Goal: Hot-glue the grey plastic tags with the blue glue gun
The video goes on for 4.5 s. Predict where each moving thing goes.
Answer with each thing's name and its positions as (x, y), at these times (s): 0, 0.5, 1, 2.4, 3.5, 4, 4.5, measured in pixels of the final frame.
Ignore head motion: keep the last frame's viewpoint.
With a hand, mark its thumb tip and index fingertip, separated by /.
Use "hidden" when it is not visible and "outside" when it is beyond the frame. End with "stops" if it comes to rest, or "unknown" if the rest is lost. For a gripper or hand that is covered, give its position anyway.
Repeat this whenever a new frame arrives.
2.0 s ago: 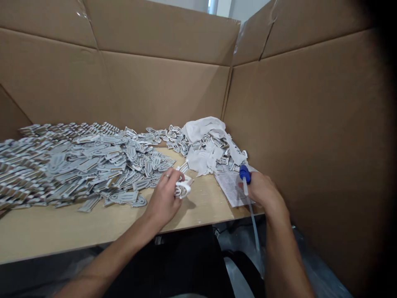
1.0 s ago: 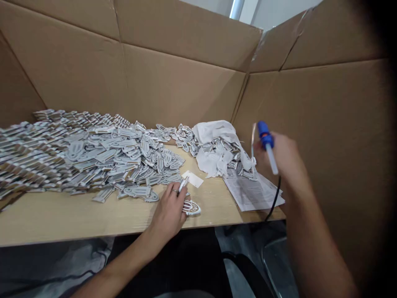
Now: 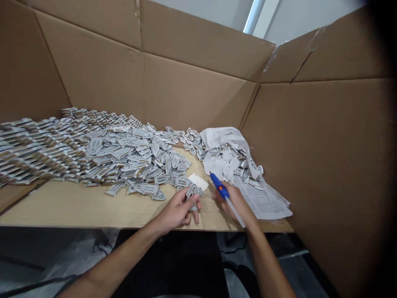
blue hot glue gun: (220, 187) (222, 188) (216, 191) (204, 191) (206, 197) (209, 197) (211, 196)
small stack of grey plastic tags: (193, 195) (193, 195) (194, 200) (193, 197) (186, 189) stops
left hand: (202, 194)/(198, 199) (203, 200)/(199, 199) (203, 213)/(206, 202) (202, 200)/(202, 197) (195, 193)/(192, 189) stops
right hand: (217, 196)/(218, 195) (210, 195)/(212, 193) (207, 199)/(206, 194) (205, 198)/(204, 198) (206, 204)/(201, 206) (205, 204)/(205, 207) (205, 204)/(208, 207)

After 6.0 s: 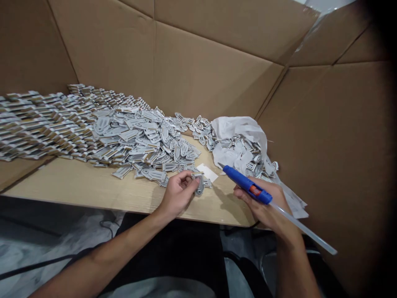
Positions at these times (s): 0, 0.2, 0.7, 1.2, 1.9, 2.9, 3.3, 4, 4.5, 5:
blue hot glue gun: (248, 185) (237, 192) (223, 192) (224, 192) (222, 191) (212, 192) (259, 177) (240, 180) (229, 175) (212, 158)
left hand: (203, 178)/(197, 182) (200, 177)/(195, 185) (199, 184)/(196, 185) (198, 184)/(197, 185) (199, 184)/(197, 184) (201, 177)/(193, 182) (187, 166)/(185, 174) (202, 187)/(200, 187) (195, 186)/(196, 188) (195, 191)/(200, 189)
right hand: (234, 190)/(240, 196) (227, 197)/(235, 203) (215, 200)/(226, 206) (215, 199)/(223, 204) (212, 197)/(222, 204) (205, 198)/(211, 202) (242, 176)/(244, 191) (235, 188)/(237, 187) (224, 182)/(225, 182) (208, 169)/(210, 170)

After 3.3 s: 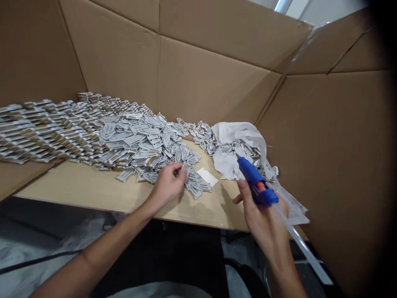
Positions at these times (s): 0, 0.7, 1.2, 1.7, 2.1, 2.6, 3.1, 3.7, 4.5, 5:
blue hot glue gun: (256, 181) (240, 184) (229, 179) (212, 163) (215, 164) (220, 165) (223, 166) (274, 180) (273, 189) (274, 191)
small stack of grey plastic tags: (197, 186) (203, 186) (200, 186) (198, 188) (208, 197) (198, 191) stops
small white paper card: (207, 176) (207, 176) (207, 176) (207, 176) (207, 176) (205, 179) (210, 179) (259, 196) stops
left hand: (188, 170)/(185, 177) (202, 191)/(200, 191) (195, 190)/(197, 192) (195, 195)/(201, 193) (205, 201)/(208, 194) (206, 184)/(200, 187) stops
right hand: (240, 180)/(242, 195) (235, 193)/(237, 191) (224, 186)/(225, 186) (209, 174)/(211, 174) (208, 175)/(212, 175) (212, 174)/(216, 175) (218, 173)/(218, 171) (267, 190)/(269, 188) (264, 195)/(271, 195) (265, 197)/(270, 196)

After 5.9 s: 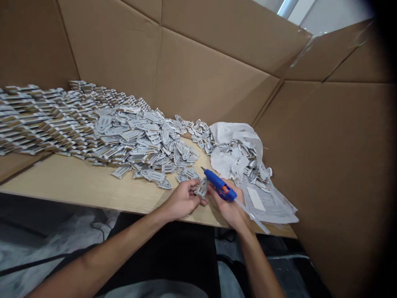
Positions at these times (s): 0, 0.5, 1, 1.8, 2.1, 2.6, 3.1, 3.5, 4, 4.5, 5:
blue hot glue gun: (220, 185) (248, 180) (269, 183) (224, 187) (233, 184) (229, 182) (251, 178) (296, 187) (301, 188) (298, 187) (295, 187)
small stack of grey plastic tags: (202, 189) (201, 184) (201, 184) (194, 183) stops
left hand: (208, 199)/(208, 189) (207, 195)/(204, 186) (207, 195)/(204, 188) (210, 196)/(200, 186) (211, 192)/(199, 185) (212, 189)/(201, 185) (210, 187)/(200, 184) (208, 188)/(200, 185) (209, 188)/(200, 187) stops
right hand: (209, 187)/(209, 188) (232, 183)/(234, 183) (255, 183)/(256, 184) (214, 190)/(214, 192) (222, 189)/(223, 194) (216, 184)/(217, 186) (236, 181)/(236, 182) (279, 187)/(277, 181) (283, 188)/(284, 185) (277, 189)/(281, 183) (274, 188)/(273, 185)

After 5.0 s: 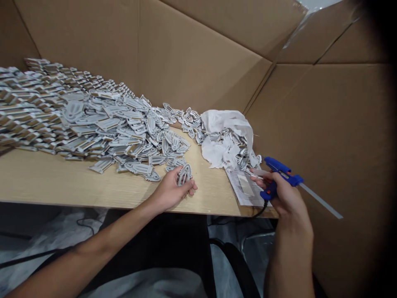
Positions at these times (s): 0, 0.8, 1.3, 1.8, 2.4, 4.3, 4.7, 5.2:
blue hot glue gun: (282, 172) (278, 171) (266, 171) (220, 174) (218, 175) hidden (278, 171) (261, 169)
small stack of grey plastic tags: (184, 175) (185, 175) (183, 175) (183, 179) (183, 180) (186, 176) (191, 179) (191, 177)
left hand: (199, 179)/(191, 179) (199, 180)/(191, 179) (201, 179)/(193, 179) (202, 189)/(202, 185) (203, 189)/(199, 190) (192, 191)/(191, 176) (199, 192)/(197, 177) (200, 190)/(197, 178)
right hand: (262, 175)/(262, 172) (263, 176)/(269, 172) (247, 174)/(251, 176) (208, 182)/(213, 186) (206, 183)/(208, 186) unknown

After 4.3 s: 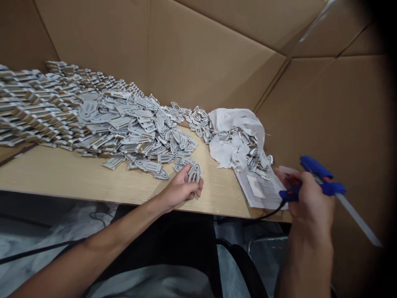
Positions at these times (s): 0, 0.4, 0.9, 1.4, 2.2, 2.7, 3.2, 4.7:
blue hot glue gun: hidden (293, 172) (274, 169) (248, 172) (269, 172) (268, 174) (266, 176) (217, 180)
small stack of grey plastic tags: (194, 174) (199, 177) (200, 176) (195, 175) (193, 173) (195, 174) (194, 174) (200, 182)
left hand: (201, 189)/(199, 175) (207, 191)/(205, 175) (208, 189)/(205, 176) (213, 184)/(203, 180) (211, 183)/(200, 179) (211, 185)/(202, 181) (211, 184)/(201, 182) (206, 192)/(213, 190)

